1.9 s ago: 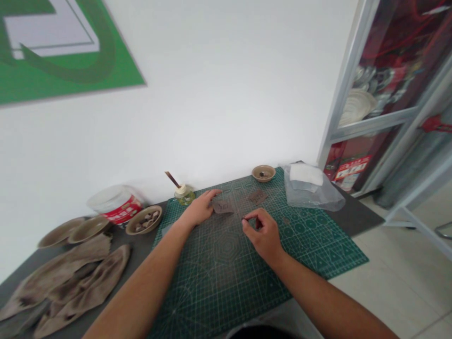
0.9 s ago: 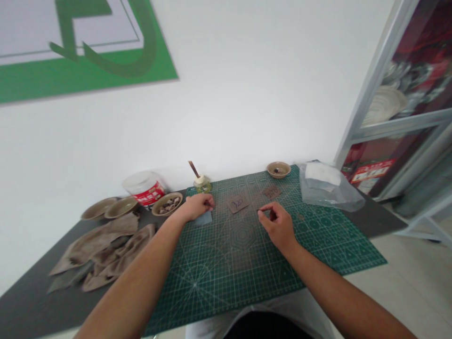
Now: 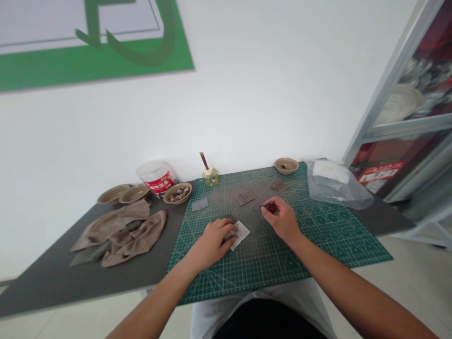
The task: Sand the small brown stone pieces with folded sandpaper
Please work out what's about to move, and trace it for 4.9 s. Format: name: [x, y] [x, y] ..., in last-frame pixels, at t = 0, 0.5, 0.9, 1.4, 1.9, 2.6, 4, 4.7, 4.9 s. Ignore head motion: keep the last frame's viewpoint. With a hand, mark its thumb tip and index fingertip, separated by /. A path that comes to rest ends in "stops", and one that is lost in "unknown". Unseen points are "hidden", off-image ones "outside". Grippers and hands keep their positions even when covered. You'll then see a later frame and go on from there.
folded grey sandpaper: [239, 234] [239, 225] [240, 225] [238, 224] [242, 225] [247, 211] [238, 212] [235, 212] [233, 215]
small brown stone piece: [263, 207] [243, 220] [244, 220] [243, 220] [240, 217] [231, 215] stops
left hand: [236, 240]/[240, 234] [241, 230]/[244, 223] [243, 234]/[244, 221] [241, 231]/[242, 221] [238, 223]/[240, 221] [231, 220]/[235, 215] [231, 219]/[231, 217] [231, 219]/[229, 219] [231, 218]/[228, 219]
right hand: [264, 210]/[264, 208] [247, 225]/[245, 221] [250, 224]/[245, 221] [246, 227]/[244, 224] [243, 221]/[243, 217] [247, 218]/[251, 215] [239, 218]/[232, 212] [238, 220]/[229, 210] [237, 220]/[228, 209]

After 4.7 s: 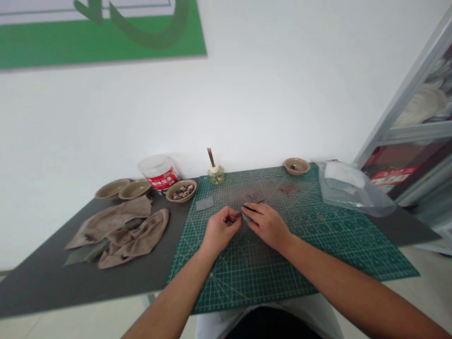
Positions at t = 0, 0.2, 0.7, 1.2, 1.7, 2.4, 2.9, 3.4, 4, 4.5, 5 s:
folded grey sandpaper: [244, 214] [243, 216] [244, 220] [246, 218] [245, 215] [248, 215] [246, 214] [244, 223] [246, 214] [257, 212] [243, 219]
left hand: [240, 221]/[238, 221] [240, 220]/[237, 221] [239, 221]/[236, 222] [240, 218]/[237, 218] [241, 221]/[237, 221] [241, 220]/[237, 220] [241, 219]/[235, 220] [240, 219]/[235, 222] [240, 217]/[235, 218] [241, 216]/[237, 209] [240, 219]/[237, 222]
right hand: [248, 222]/[238, 211] [247, 223]/[238, 210] [249, 225]/[236, 215] [250, 222]/[239, 212] [249, 222]/[241, 213] [251, 222]/[241, 211] [254, 220]/[242, 207] [252, 226]/[237, 212] [253, 223]/[240, 209] [255, 214]/[246, 201] [252, 226]/[237, 213]

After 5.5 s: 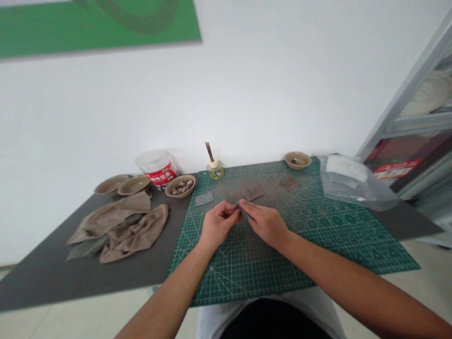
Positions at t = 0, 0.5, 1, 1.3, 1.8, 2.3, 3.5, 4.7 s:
folded grey sandpaper: [245, 210] [248, 206] [252, 206] [251, 210] [240, 209] [242, 210] [252, 202] [249, 208]
right hand: [251, 218]/[238, 204] [251, 210]/[244, 200] [249, 211]/[244, 204] [249, 213]/[240, 201] [249, 218]/[236, 205] [249, 217]/[237, 202] [253, 204]/[256, 204] [247, 213]/[246, 212]

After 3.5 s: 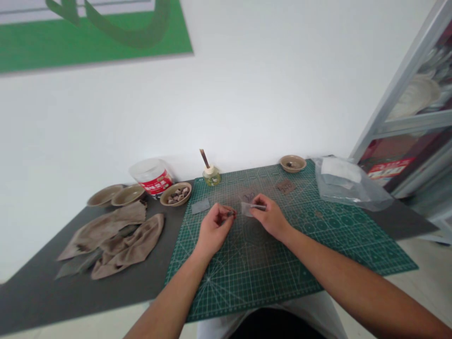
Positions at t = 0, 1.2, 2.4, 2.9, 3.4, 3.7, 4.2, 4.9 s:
folded grey sandpaper: [249, 208] [245, 214] [245, 213] [245, 213] [243, 211] [245, 217] [244, 222] [248, 220]
small brown stone piece: [233, 213] [238, 220] [240, 220] [239, 222] [239, 220] stops
left hand: [234, 218]/[230, 219] [242, 225]/[239, 220] [244, 226]/[237, 225] [244, 229]/[239, 225] [244, 226]/[237, 225] stops
right hand: [250, 211]/[252, 210] [244, 220]/[242, 219] [242, 220]/[241, 218] [242, 220]/[242, 221] [242, 218]/[241, 218] [242, 221]/[240, 219] stops

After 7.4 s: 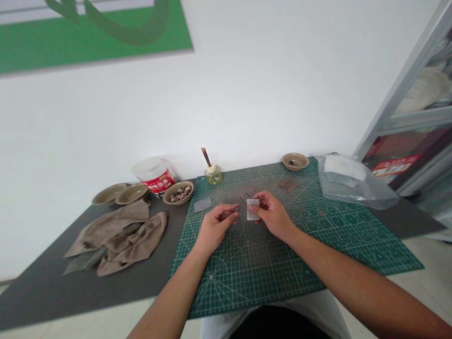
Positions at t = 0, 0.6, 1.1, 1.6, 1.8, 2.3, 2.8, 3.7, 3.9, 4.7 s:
folded grey sandpaper: [253, 209] [244, 212] [251, 211] [239, 217] [241, 215] [237, 212] [248, 210] [238, 213] [240, 212] [245, 215]
left hand: [239, 216]/[238, 209] [243, 220]/[240, 216] [243, 220]/[241, 216] [238, 222]/[235, 225] [238, 222]/[235, 225] [238, 219]/[235, 221] [236, 214]/[233, 211] [239, 221]/[235, 224] [238, 220]/[235, 223] [238, 217]/[235, 218]
right hand: [250, 209]/[252, 202] [244, 220]/[244, 207] [247, 220]/[249, 214] [249, 224]/[235, 215] [250, 223]/[236, 213] [248, 222]/[235, 209] [254, 212]/[244, 200] [248, 224]/[234, 209] [248, 223]/[235, 208] [251, 220]/[237, 204]

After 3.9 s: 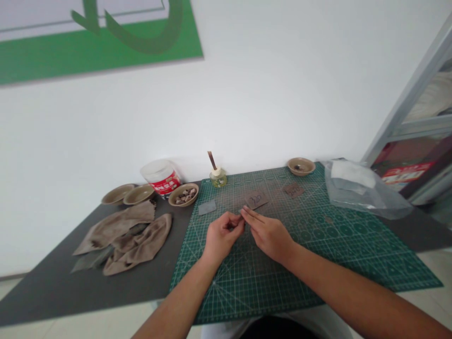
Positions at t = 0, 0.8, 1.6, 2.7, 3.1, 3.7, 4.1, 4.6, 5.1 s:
folded grey sandpaper: [244, 217] [250, 220] [248, 219] [250, 223] [256, 224] [250, 224] stops
small brown stone piece: [242, 219] [242, 216] [241, 216] [238, 214] [246, 220] [256, 222] stops
left hand: [243, 224]/[240, 228] [242, 221]/[239, 222] [241, 223]/[238, 227] [238, 218]/[235, 220] [246, 222]/[240, 218] [246, 228]/[254, 223] [246, 227]/[253, 225] [246, 227]/[252, 221] [247, 227]/[252, 221]
right hand: [253, 228]/[239, 212] [256, 225]/[242, 208] [255, 227]/[241, 211] [252, 222]/[249, 210] [250, 229]/[245, 220] [256, 225]/[257, 226] [257, 229]/[258, 230] stops

